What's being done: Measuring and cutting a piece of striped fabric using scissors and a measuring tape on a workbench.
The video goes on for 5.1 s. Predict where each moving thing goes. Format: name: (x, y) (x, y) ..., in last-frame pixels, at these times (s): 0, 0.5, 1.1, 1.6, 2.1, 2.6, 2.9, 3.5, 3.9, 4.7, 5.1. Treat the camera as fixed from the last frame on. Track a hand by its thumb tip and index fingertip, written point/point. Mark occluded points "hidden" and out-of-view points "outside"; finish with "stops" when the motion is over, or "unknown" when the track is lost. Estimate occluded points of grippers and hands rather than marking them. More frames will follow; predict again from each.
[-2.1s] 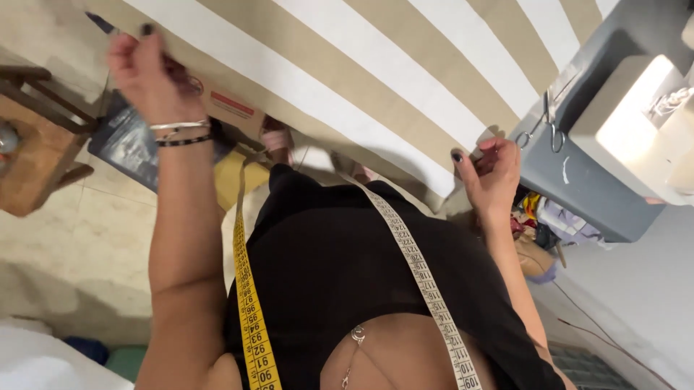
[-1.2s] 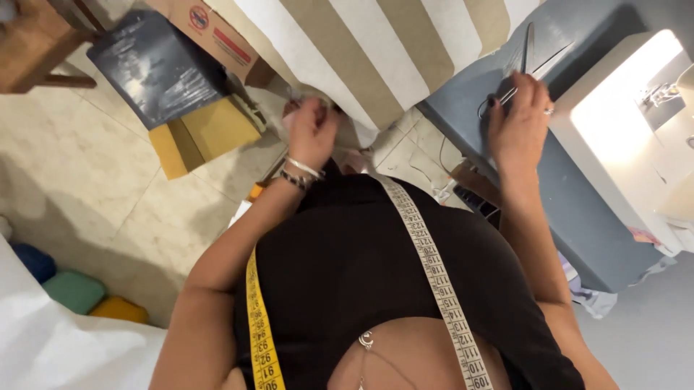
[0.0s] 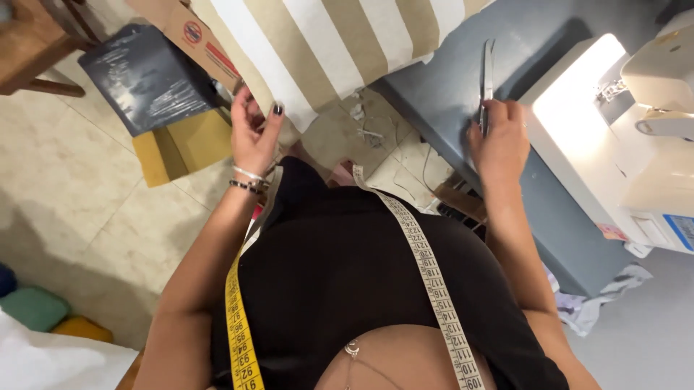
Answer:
metal scissors: (485, 100) (485, 103) (485, 103) (485, 103) (486, 99) (489, 104) (490, 113) (493, 122) (490, 65) (468, 61) (465, 60)
beige and white striped fabric cover: (331, 46) outside outside outside (390, 4) outside outside (335, 18) (359, 35) outside outside
left hand: (276, 107)/(249, 89) (421, 57)/(454, 44) (409, 50)/(411, 55) (411, 74)/(423, 58) (278, 157)/(271, 150) (273, 145)/(263, 148) (274, 113)/(254, 103) (226, 107)/(191, 92) (381, 97)/(381, 109) (396, 81)/(399, 89) (385, 84)/(389, 100)
right hand: (471, 129)/(481, 109) (428, 62)/(431, 60) (423, 69)/(424, 77) (420, 76)/(421, 75) (478, 111)/(479, 97) (473, 144)/(481, 130) (468, 153)/(487, 132) (480, 162)/(483, 129) (501, 103)/(515, 75) (482, 88)/(487, 75) (480, 88)/(485, 67)

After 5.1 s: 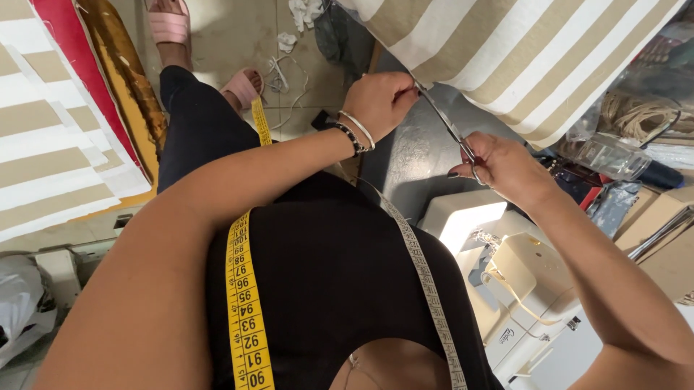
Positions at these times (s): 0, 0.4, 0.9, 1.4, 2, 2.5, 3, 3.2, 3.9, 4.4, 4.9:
metal scissors: (451, 130) (446, 128) (450, 124) (446, 125) (439, 123) (439, 119) (437, 119) (438, 118) (430, 110) (427, 102) (422, 97)
beige and white striped fabric cover: (515, 52) (513, 50) (511, 51) (510, 50) (507, 51) (505, 50) (507, 46) (506, 42) (502, 39) (498, 36) (497, 24)
left hand: (412, 91)/(400, 107) (413, 91)/(394, 107) (410, 91)/(396, 105) (410, 85)/(402, 95) (399, 84)/(392, 96) (397, 85)/(393, 96) (399, 85)/(392, 87) (400, 72)/(396, 79) (380, 76)/(381, 83) (380, 77)/(377, 86) (378, 66)/(376, 76)
right hand: (458, 170)/(479, 163) (452, 171)/(472, 160) (451, 170)/(471, 157) (446, 169)/(472, 157) (440, 167)/(462, 152) (436, 162)/(463, 148) (434, 167)/(458, 150) (434, 167)/(460, 149) (425, 156)/(454, 141) (421, 147)/(447, 135) (417, 144)/(445, 131)

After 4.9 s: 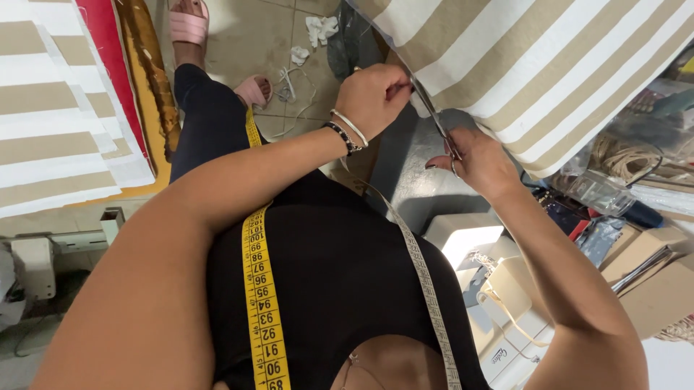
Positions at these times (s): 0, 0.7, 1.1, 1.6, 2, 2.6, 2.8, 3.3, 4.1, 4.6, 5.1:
metal scissors: (436, 120) (434, 115) (430, 111) (427, 119) (421, 110) (409, 101) (409, 101) (416, 114) stops
beige and white striped fabric cover: (520, 63) (520, 62) (517, 63) (519, 63) (517, 54) (509, 46) (510, 43) (512, 42) (509, 44) stops
left hand: (406, 87)/(403, 96) (398, 87)/(392, 97) (395, 87)/(391, 96) (398, 99)/(386, 93) (387, 72)/(384, 79) (378, 78)/(381, 80) (376, 78)/(379, 83) (380, 78)/(382, 77) (381, 71)/(377, 81) stops
right hand: (430, 163)/(458, 154) (422, 156)/(452, 145) (419, 150)/(451, 137) (416, 163)/(444, 143) (410, 153)/(443, 140) (395, 141)/(428, 121) (392, 141)/(426, 122) (404, 166)/(432, 142) (413, 167)/(444, 152) (415, 165)/(444, 151) (413, 158)/(445, 149)

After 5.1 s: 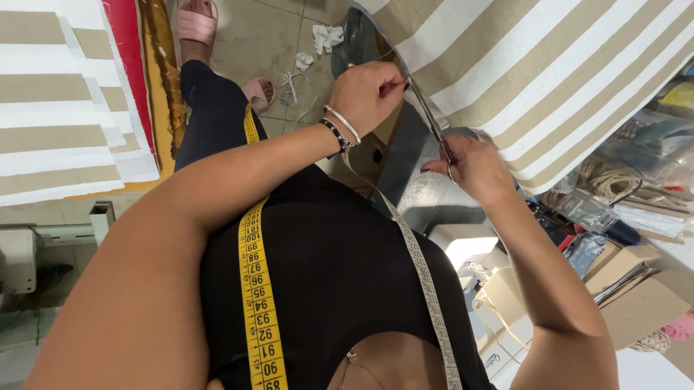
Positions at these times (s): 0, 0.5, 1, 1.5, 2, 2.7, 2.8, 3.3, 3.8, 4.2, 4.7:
metal scissors: (432, 127) (435, 132) (427, 120) (426, 119) (425, 123) (425, 114) (424, 113) (423, 120) (423, 116) (428, 120) (421, 111)
beige and white striped fabric cover: (520, 69) (521, 68) (521, 68) (520, 68) (531, 62) (529, 55) (529, 54) (527, 53) (531, 42) (532, 36) (525, 36)
left hand: (401, 84)/(393, 95) (412, 81)/(396, 87) (395, 77)/(392, 86) (390, 78)/(389, 87) (390, 76)/(390, 83) (391, 69)/(387, 81) (391, 69)/(387, 80) (384, 67)/(383, 76) (386, 63)/(386, 70) (401, 54)/(389, 66) (383, 61)/(375, 78)
right hand: (423, 167)/(454, 160) (424, 181)/(456, 164) (420, 166)/(451, 157) (417, 157)/(444, 152) (417, 169)/(448, 159) (416, 161)/(446, 151) (416, 159)/(446, 149) (415, 168)/(446, 157) (413, 169)/(448, 153) (420, 173)/(453, 159) (414, 156)/(444, 148)

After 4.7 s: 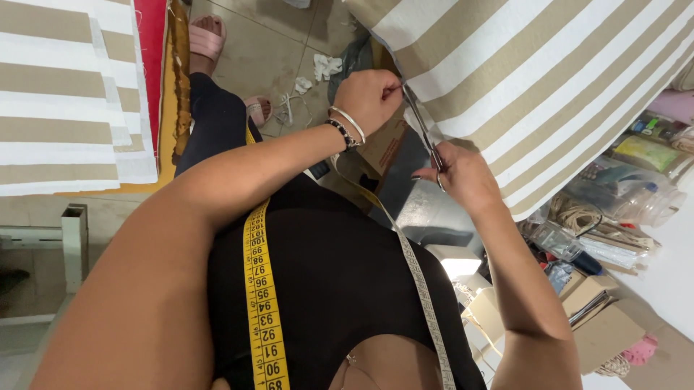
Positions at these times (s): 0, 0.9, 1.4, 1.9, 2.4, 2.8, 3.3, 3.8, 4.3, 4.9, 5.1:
metal scissors: (425, 135) (431, 128) (422, 132) (421, 126) (424, 131) (420, 126) (419, 119) (424, 124) (416, 116) stops
beige and white striped fabric cover: (518, 80) (515, 79) (517, 76) (515, 75) (517, 73) (516, 71) (515, 69) (525, 62) (531, 56) (528, 60) (528, 62)
left hand: (397, 88)/(389, 103) (387, 87)/(384, 100) (394, 81)/(388, 91) (390, 84)/(386, 93) (401, 73)/(396, 77) (388, 73)/(385, 83) (382, 70)/(384, 79) (396, 69)/(388, 74) (382, 69)/(381, 76) stops
right hand: (416, 174)/(443, 169) (419, 170)/(444, 163) (414, 177)/(447, 167) (414, 168)/(443, 161) (413, 181)/(445, 166) (411, 170)/(440, 160) (415, 161)/(442, 152) (413, 174)/(447, 155) (409, 162)/(442, 153) (410, 158)/(439, 150) (413, 157)/(440, 150)

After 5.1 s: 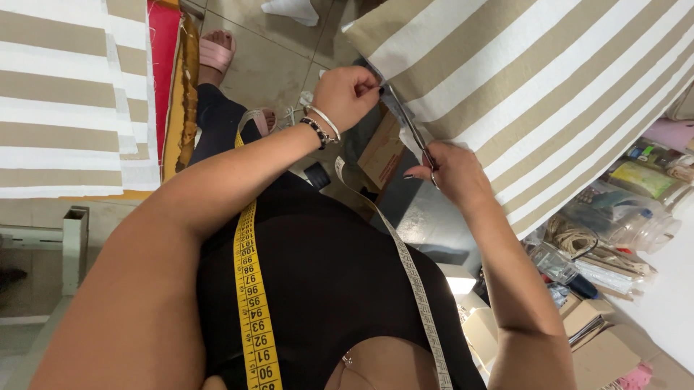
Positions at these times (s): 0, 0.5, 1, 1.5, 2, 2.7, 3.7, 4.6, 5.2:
metal scissors: (413, 132) (415, 133) (409, 133) (408, 134) (402, 130) (402, 123) (405, 123) stops
beige and white striped fabric cover: (518, 89) (517, 88) (516, 89) (526, 87) (535, 69) (536, 67) (537, 62) (533, 62) (532, 56)
left hand: (376, 88)/(375, 95) (384, 80)/(383, 86) (378, 82)/(373, 91) (381, 82)/(374, 86) (369, 81)/(366, 77) (368, 81)/(368, 76) (374, 74)/(371, 72) (368, 79)/(368, 73) (371, 71)/(362, 78)
right hand: (407, 174)/(434, 169) (404, 182)/(437, 170) (401, 174)/(431, 167) (401, 184)/(437, 168) (399, 177)/(426, 166) (396, 161)/(422, 155) (400, 168)/(428, 160) (398, 159)/(425, 155) (400, 172)/(431, 159)

